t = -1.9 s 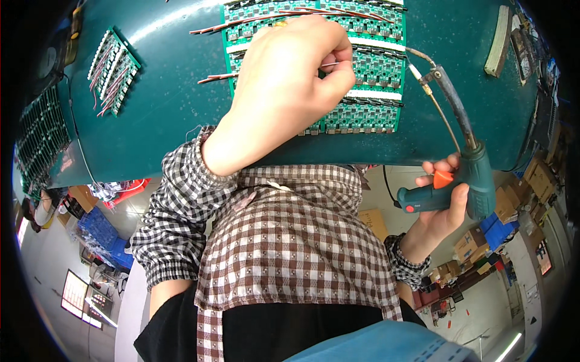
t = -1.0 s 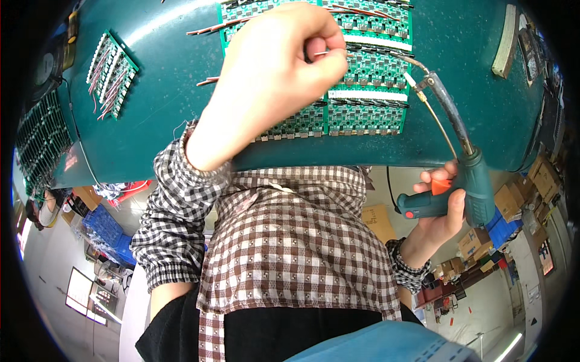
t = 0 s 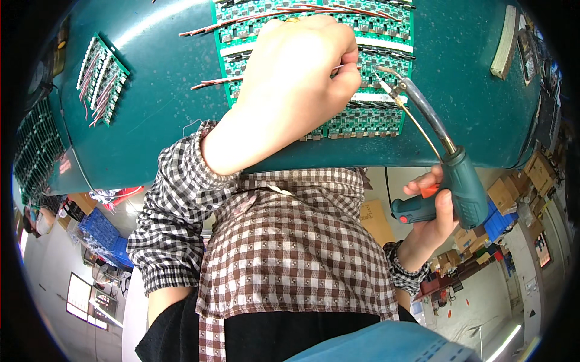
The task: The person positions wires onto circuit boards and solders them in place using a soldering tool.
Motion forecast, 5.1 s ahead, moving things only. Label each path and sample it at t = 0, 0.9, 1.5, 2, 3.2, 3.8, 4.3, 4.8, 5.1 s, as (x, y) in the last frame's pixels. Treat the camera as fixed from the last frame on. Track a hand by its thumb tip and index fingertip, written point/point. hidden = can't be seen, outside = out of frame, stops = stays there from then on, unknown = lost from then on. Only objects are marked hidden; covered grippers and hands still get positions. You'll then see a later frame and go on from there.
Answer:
green soldering gun: (456, 166) (450, 165) (449, 165) (448, 165) (452, 169) (447, 170) (444, 170) (442, 170) (447, 171)
right hand: (445, 192)/(438, 164) (431, 193)/(436, 163) (433, 192)/(434, 165) (432, 192)/(433, 165) (432, 196)/(438, 167) (428, 196)/(432, 170) (423, 197)/(429, 169) (421, 196)/(427, 168) (426, 198)/(431, 170)

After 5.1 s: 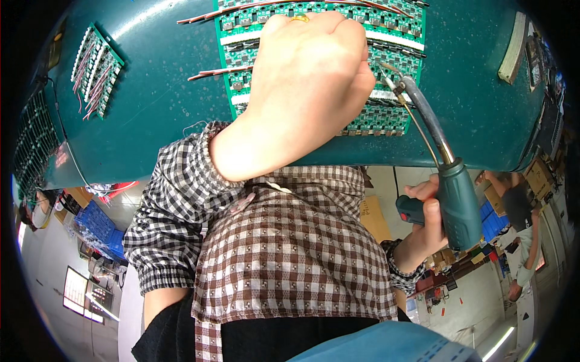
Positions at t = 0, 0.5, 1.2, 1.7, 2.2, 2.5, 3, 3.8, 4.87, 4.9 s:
green soldering gun: (452, 174) (453, 176) (448, 174) (448, 175) (452, 173) (457, 174) (490, 148) (502, 132) stops
red, white and black wire: hidden hidden hidden hidden hidden hidden (351, 60) (323, 69) stops
right hand: (430, 201)/(436, 172) (432, 201)/(441, 173) (425, 201)/(433, 172) (424, 201)/(432, 170) (429, 199)/(437, 171) (433, 201)/(436, 177) (488, 168)/(467, 137) (500, 154)/(484, 128) stops

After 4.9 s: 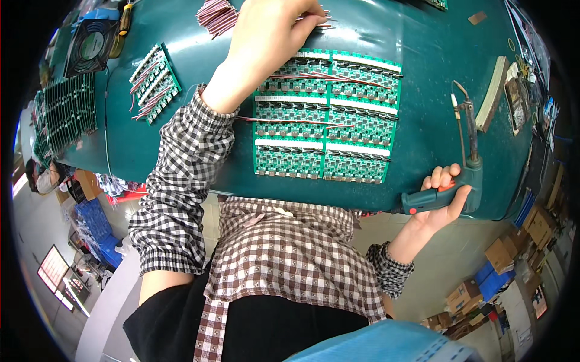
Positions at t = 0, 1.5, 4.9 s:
green soldering gun: (471, 170) (456, 210) (428, 202)
red, white and black wire: (322, 18) (356, 118) (360, 119)
left hand: (319, 18)/(315, 13) (353, 117)/(349, 113) (353, 117)/(350, 114)
right hand: (471, 190)/(454, 169) (448, 231)/(440, 206) (410, 222)/(419, 203)

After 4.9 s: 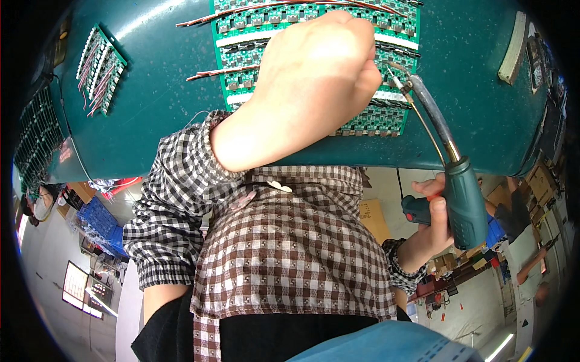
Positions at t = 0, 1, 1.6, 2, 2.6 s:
green soldering gun: (459, 174) (454, 171) (508, 132) (507, 94) (506, 139)
left hand: (363, 58)/(358, 53) (362, 60)/(362, 60) (375, 74)/(367, 65) (377, 69)/(375, 57) (381, 74)/(375, 64)
right hand: (436, 199)/(446, 172) (429, 198)/(441, 168) (503, 168)/(487, 148) (507, 147)/(491, 134) (504, 163)/(491, 135)

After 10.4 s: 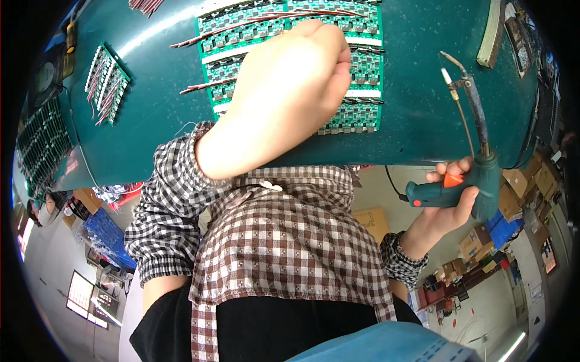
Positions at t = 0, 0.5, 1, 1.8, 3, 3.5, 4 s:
green soldering gun: (484, 167) (469, 171) (452, 167) (444, 164) (446, 165) (444, 163) (449, 165)
red, white and black wire: (343, 62) (354, 63) (348, 62) (355, 62) hidden hidden hidden
left hand: (335, 61)/(331, 56) (342, 62)/(342, 61) (341, 60)/(340, 56) (341, 60)/(342, 56) (345, 60)/(345, 57) (347, 59)/(348, 56) (350, 63)/(347, 59)
right hand: (477, 193)/(463, 159) (455, 196)/(451, 164) (433, 193)/(435, 165) (420, 190)/(430, 162) (423, 188)/(431, 163) (422, 189)/(433, 160) (427, 190)/(434, 164)

